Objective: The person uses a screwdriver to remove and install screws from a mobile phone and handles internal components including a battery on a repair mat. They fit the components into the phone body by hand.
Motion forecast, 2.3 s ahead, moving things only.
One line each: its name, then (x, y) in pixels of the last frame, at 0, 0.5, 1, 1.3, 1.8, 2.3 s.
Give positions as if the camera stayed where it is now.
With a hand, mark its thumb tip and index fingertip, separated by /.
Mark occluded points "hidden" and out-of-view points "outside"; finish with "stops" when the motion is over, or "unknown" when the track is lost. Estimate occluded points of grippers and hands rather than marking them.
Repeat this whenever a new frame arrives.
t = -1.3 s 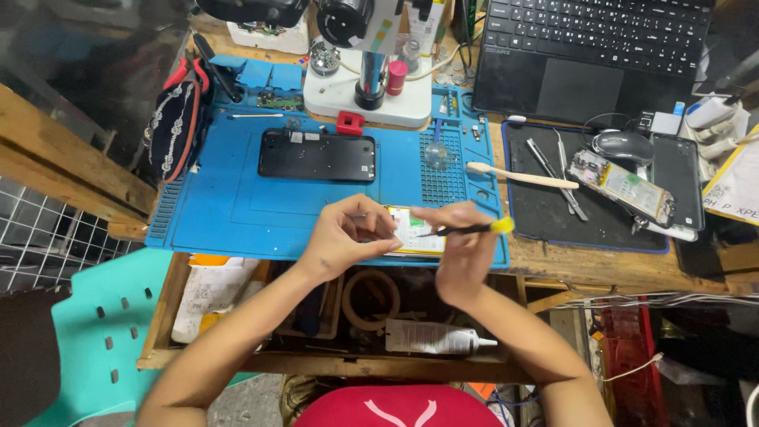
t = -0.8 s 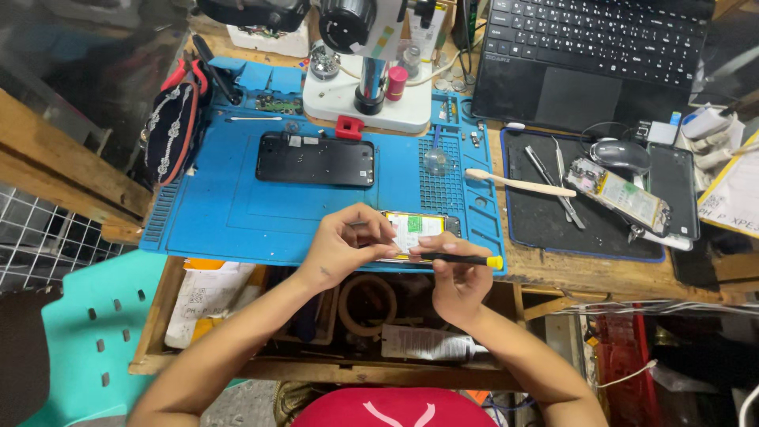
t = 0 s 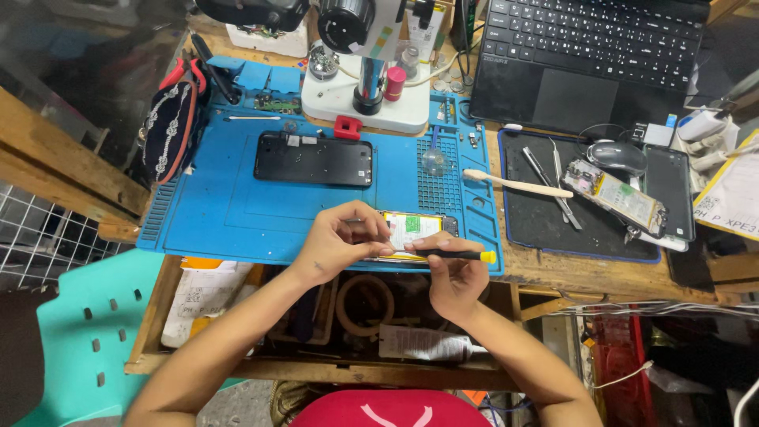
black screwdriver with yellow cap: (452, 254) (441, 250) (437, 246) (434, 248) (434, 256) (432, 265)
left hand: (384, 249)/(370, 236) (385, 250)/(375, 238) (387, 263)/(389, 249) (385, 262)/(399, 248) (389, 264)/(393, 253) (397, 268)/(397, 257)
right hand: (433, 255)/(443, 242) (424, 253)/(432, 239) (417, 247)/(423, 232) (414, 252)/(420, 236) (414, 258)/(421, 246) (409, 262)/(416, 249)

